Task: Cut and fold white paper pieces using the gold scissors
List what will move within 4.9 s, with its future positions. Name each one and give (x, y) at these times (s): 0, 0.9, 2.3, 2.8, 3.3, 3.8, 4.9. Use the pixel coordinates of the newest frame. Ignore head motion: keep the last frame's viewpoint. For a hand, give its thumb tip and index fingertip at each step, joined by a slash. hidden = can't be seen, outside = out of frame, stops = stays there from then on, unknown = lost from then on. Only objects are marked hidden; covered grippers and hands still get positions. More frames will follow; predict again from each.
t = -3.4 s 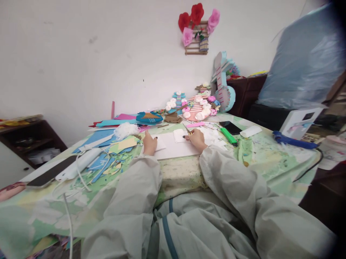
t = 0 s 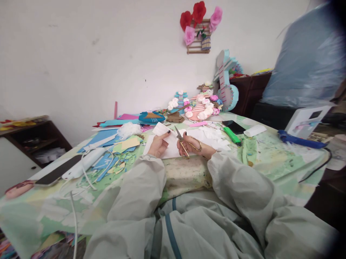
white paper piece: (164, 133) (162, 132) (168, 133) (169, 134) (170, 134) (173, 137) (176, 140)
left hand: (171, 132)/(169, 128) (170, 132)/(167, 127) (178, 138)/(176, 132) (179, 138)/(177, 134) (169, 130)/(168, 128) (174, 132)/(172, 129) (178, 136)/(176, 132)
right hand: (184, 134)/(179, 148) (183, 136)/(183, 148) (185, 134)/(181, 141) (183, 136)/(182, 139) (186, 134)/(182, 139) (186, 133)/(181, 139) (184, 135)/(180, 137)

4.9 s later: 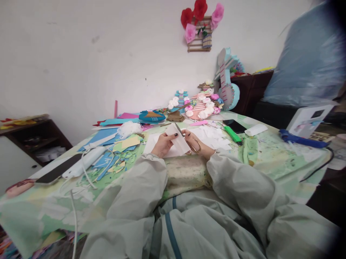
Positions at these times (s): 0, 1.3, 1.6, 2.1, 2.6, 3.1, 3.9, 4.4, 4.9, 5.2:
gold scissors: (184, 137) (186, 135) (202, 129) (188, 132) (188, 132) (187, 133) (184, 130) (183, 131) (185, 131) (182, 134)
white paper piece: (177, 139) (177, 139) (160, 139) (160, 140) (160, 141) (159, 141) hidden hidden hidden hidden
white paper piece: hidden hidden (182, 134) (182, 134) (182, 134) (180, 135) (176, 133) (172, 134) (175, 135) (157, 131)
left hand: (178, 135)/(176, 131) (177, 135)/(176, 131) (162, 136)/(158, 130) (157, 139)/(154, 132) unknown
right hand: (184, 134)/(180, 136) (185, 130)/(184, 132) (196, 131)/(197, 132) (187, 136)/(191, 137) (188, 138)/(191, 137) (185, 137)/(187, 137) (178, 132)/(182, 134) (177, 133)/(185, 138) (179, 131)/(183, 134) (181, 131)/(182, 139)

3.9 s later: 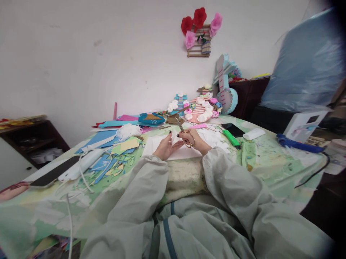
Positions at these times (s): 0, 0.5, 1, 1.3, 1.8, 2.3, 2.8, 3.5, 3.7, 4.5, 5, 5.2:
gold scissors: (184, 133) (183, 135) (184, 134) (181, 137) (179, 143) (179, 142) stops
white paper piece: (175, 136) (171, 137) (174, 138) (156, 134) (156, 134) (161, 132) (161, 132) (161, 132) (162, 132) (163, 132) (167, 132) (167, 132)
left hand: (174, 133)/(175, 136) (175, 137)/(172, 133) (177, 138)/(176, 135) (160, 132)/(158, 130) (159, 132)/(158, 131) (164, 132)/(163, 130) (164, 131)/(163, 129) (164, 131)/(162, 129) (166, 131)/(164, 129) (167, 132)/(165, 130) (171, 133)/(169, 132) (171, 134)/(169, 132)
right hand: (178, 135)/(181, 137) (176, 136)/(184, 141) (178, 134)/(182, 137) (180, 134)/(181, 143) (178, 140)/(178, 153) (178, 138)/(176, 148) (177, 137)/(178, 147) (181, 133)/(178, 148) (181, 132)/(175, 148) (180, 134)/(176, 147) (182, 131)/(178, 145) (183, 132)/(177, 141)

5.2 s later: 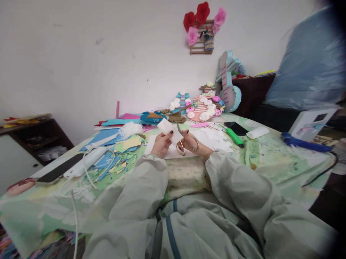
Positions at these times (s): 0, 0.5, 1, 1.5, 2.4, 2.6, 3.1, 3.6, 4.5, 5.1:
gold scissors: (183, 137) (182, 138) (183, 138) (182, 137) (180, 139) (180, 140) (180, 140) (181, 139) (195, 130) (190, 134)
white paper piece: (170, 130) (168, 130) (171, 131) (172, 133) (171, 137) (172, 137) (173, 137) (173, 138) (162, 137) (162, 143)
left hand: (173, 132)/(172, 130) (173, 132)/(171, 130) (175, 133)/(174, 131) (177, 135)/(176, 133) (171, 129)/(172, 129) (170, 129)/(170, 128) (171, 129)/(170, 128) (173, 131)/(172, 129) (164, 132)/(163, 130) (161, 138)/(153, 129)
right hand: (186, 130)/(179, 139) (183, 133)/(179, 136) (184, 132)/(179, 134) (183, 132)/(180, 134) (179, 136)/(177, 134) (180, 136)/(176, 135) (181, 136)/(177, 134) (179, 133)/(178, 133) (190, 126)/(192, 128) (189, 138)/(191, 135)

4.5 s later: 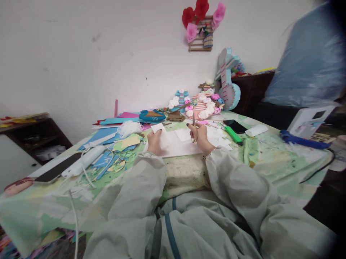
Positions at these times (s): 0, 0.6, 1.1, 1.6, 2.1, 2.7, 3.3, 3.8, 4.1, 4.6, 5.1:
gold scissors: (194, 128) (189, 132) (190, 132) (192, 128) (190, 128) (187, 129) (182, 136) stops
white paper piece: (161, 135) (161, 141) (161, 141) (154, 140) hidden hidden hidden hidden hidden hidden hidden
white paper piece: (183, 135) (183, 135) (183, 134) (182, 134) (175, 132) (167, 131) (159, 130) stops
left hand: (163, 130)/(161, 128) (160, 137)/(151, 127) (154, 140)/(153, 133) (178, 136)/(176, 138) (178, 134)/(177, 135) (167, 131)/(166, 129) (161, 129)/(160, 127) (162, 129)/(161, 127) (162, 130)/(162, 127) (164, 132)/(162, 129) (167, 132)/(165, 130)
right hand: (189, 124)/(191, 126) (187, 137)/(190, 134) (192, 135)/(191, 133) (190, 133)/(190, 130) (185, 132)/(186, 129) (183, 128)/(184, 131) (186, 125)/(180, 143) (186, 125)/(179, 144) (186, 125)/(178, 144) (185, 128)/(177, 146) (184, 128)/(177, 142)

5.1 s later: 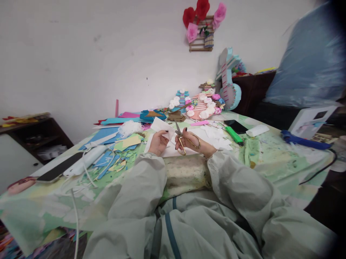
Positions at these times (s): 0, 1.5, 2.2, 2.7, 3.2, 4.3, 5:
right hand: (184, 128)/(177, 142) (181, 134)/(176, 142) (183, 131)/(177, 143) (183, 131)/(178, 144) (185, 131)/(179, 144) (186, 129)/(177, 144) (183, 133)/(179, 142)

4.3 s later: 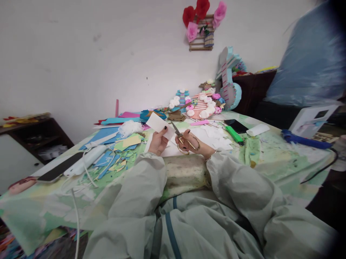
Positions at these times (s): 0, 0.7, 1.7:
right hand: (186, 129)/(178, 143) (183, 133)/(179, 142) (185, 132)/(178, 134)

